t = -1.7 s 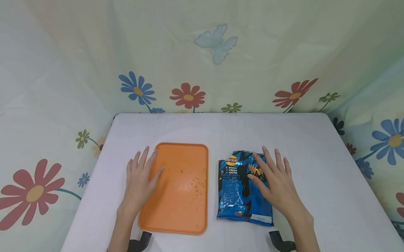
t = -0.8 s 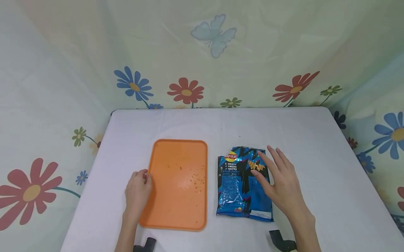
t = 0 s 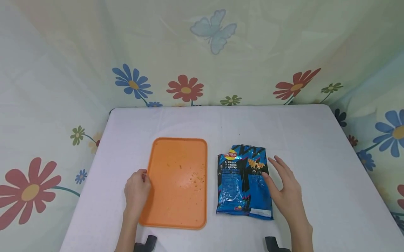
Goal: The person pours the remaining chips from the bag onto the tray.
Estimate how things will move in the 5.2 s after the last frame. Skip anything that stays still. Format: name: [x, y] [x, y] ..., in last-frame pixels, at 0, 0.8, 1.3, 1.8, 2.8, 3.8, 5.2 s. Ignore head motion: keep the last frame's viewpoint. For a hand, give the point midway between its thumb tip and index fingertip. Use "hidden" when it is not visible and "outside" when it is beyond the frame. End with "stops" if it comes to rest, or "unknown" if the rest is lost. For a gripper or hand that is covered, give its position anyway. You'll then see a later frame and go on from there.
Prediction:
blue chip bag: [244, 183] [244, 183] [243, 182] [242, 179] [245, 166] [231, 152] [205, 154]
right hand: [275, 167] [277, 179] [270, 184] [265, 185] [267, 182] [258, 172] [238, 167]

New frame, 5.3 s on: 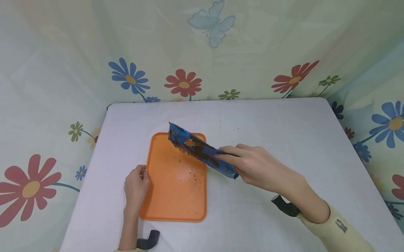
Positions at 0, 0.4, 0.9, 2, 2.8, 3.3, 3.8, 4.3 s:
blue chip bag: [201, 150] [194, 157] stops
right hand: [234, 161] [227, 164] [222, 164] [221, 162] [223, 162] stops

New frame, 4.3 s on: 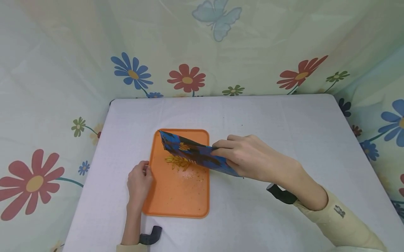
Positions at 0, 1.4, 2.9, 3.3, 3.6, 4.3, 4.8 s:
blue chip bag: [198, 153] [202, 152] [208, 143] [214, 147] [219, 145] [236, 144] [246, 143]
right hand: [229, 158] [230, 156] [239, 150] [244, 154] [248, 155] [263, 155] [273, 155]

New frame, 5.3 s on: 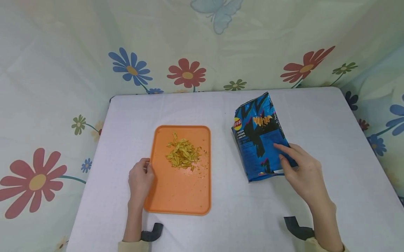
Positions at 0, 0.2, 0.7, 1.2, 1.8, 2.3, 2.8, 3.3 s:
blue chip bag: [260, 138] [264, 137] [271, 136] [271, 137] [264, 137] [257, 138] [252, 147] [249, 150]
right hand: [287, 152] [290, 152] [298, 150] [296, 151] [283, 152] [264, 158] [246, 164] [238, 166]

